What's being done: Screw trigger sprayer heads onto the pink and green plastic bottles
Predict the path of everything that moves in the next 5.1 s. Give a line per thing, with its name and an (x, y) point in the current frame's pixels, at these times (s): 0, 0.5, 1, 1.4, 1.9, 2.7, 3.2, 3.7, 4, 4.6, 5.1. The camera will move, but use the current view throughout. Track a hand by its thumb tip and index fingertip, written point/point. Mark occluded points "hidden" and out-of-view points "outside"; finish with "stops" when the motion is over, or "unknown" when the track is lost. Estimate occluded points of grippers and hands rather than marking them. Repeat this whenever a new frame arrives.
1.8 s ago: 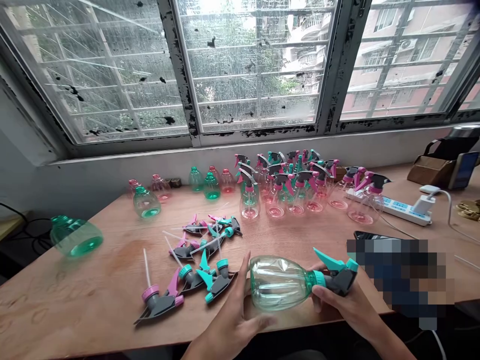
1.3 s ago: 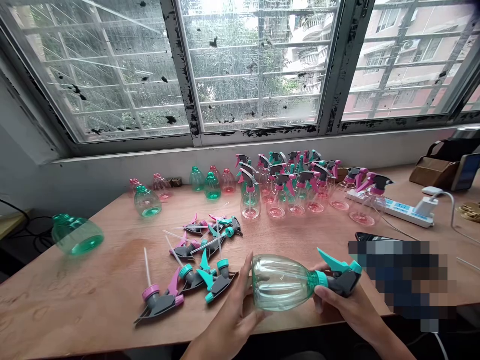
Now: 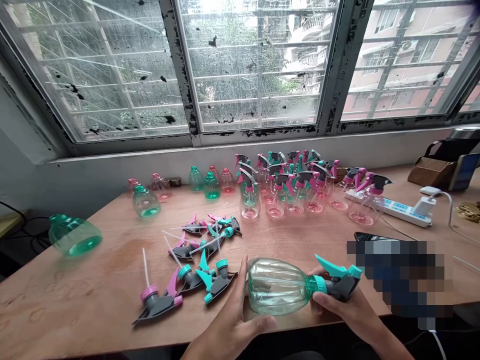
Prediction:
left hand: (274, 322)/(248, 257) (273, 321)/(247, 256) (277, 328)/(245, 254) (273, 319)/(246, 254) (273, 318)/(248, 256) (271, 316)/(251, 258) (271, 318)/(249, 260) (274, 320)/(251, 258) (273, 319)/(249, 255) (269, 321)/(249, 254) (263, 317)/(245, 254)

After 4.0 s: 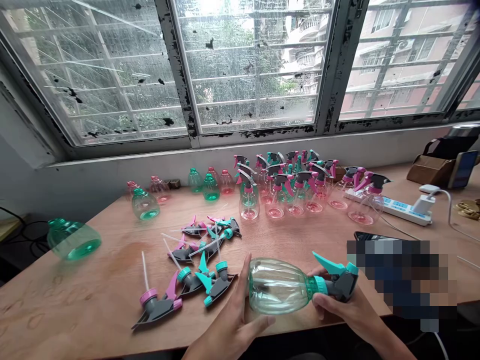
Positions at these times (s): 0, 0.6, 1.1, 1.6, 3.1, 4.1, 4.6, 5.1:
green plastic bottle: (278, 286) (277, 286) (279, 286) (278, 287) (277, 289) (278, 290) (276, 296) (278, 291)
left hand: (273, 321)/(248, 257) (270, 323)/(248, 255) (263, 320)/(245, 256) (264, 322)/(246, 256) (266, 327)/(248, 259) (276, 342)/(252, 257) (274, 349)/(261, 270) (258, 328)/(248, 256)

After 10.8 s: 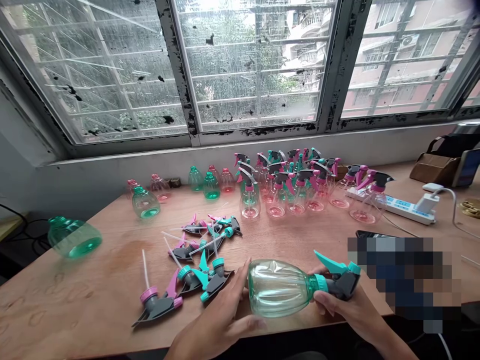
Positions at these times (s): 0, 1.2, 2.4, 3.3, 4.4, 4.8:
green plastic bottle: (279, 288) (279, 288) (280, 289) (281, 287) (273, 297) (275, 288)
teal and grey sprayer head: (342, 282) (341, 280) (341, 281) (341, 281) (337, 303) (331, 278)
left hand: (256, 325)/(249, 260) (258, 326)/(249, 258) (259, 322)/(250, 259) (258, 324)/(247, 257) (268, 341)/(253, 260) (260, 320)/(262, 267)
right hand: (315, 289)/(307, 281) (316, 288)/(308, 281) (316, 290)/(309, 282) (318, 286)/(319, 298) (307, 306)/(296, 283) (305, 277)/(294, 280)

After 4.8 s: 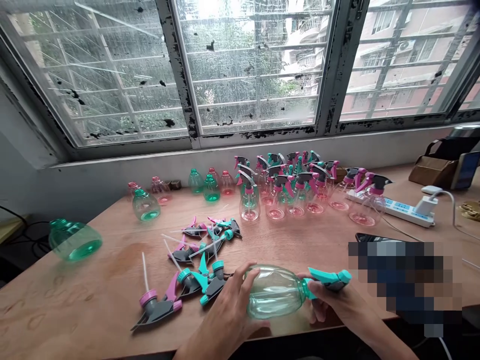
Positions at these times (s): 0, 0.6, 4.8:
green plastic bottle: (275, 291) (296, 286) (335, 212)
teal and grey sprayer head: (330, 281) (342, 258) (341, 183)
left hand: (260, 324)/(261, 270) (271, 339)/(272, 273) (150, 207)/(145, 203)
right hand: (305, 280)/(293, 283) (326, 265)/(335, 273) (238, 222)/(231, 213)

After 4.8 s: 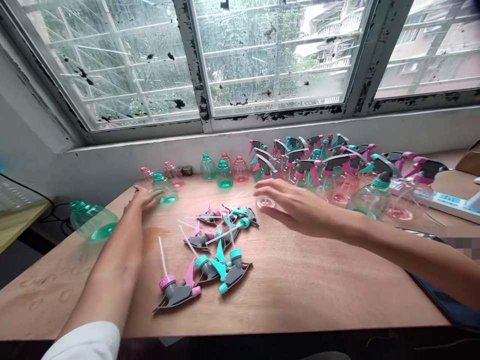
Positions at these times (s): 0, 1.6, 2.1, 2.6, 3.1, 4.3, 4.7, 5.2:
pink plastic bottle: (145, 181) hidden (302, 296) (287, 280) (290, 276) (291, 263) (285, 261) (282, 256)
pink and grey sprayer head: (209, 217) (250, 38) outside (429, 249) (364, 258) (365, 274) (358, 277) (356, 279)
right hand: (260, 207)/(251, 198) (260, 74)/(240, 78) outside (434, 259)/(396, 251) (345, 265)/(328, 259) (328, 270)/(326, 263) (319, 280)/(320, 266) (318, 278)/(316, 267)

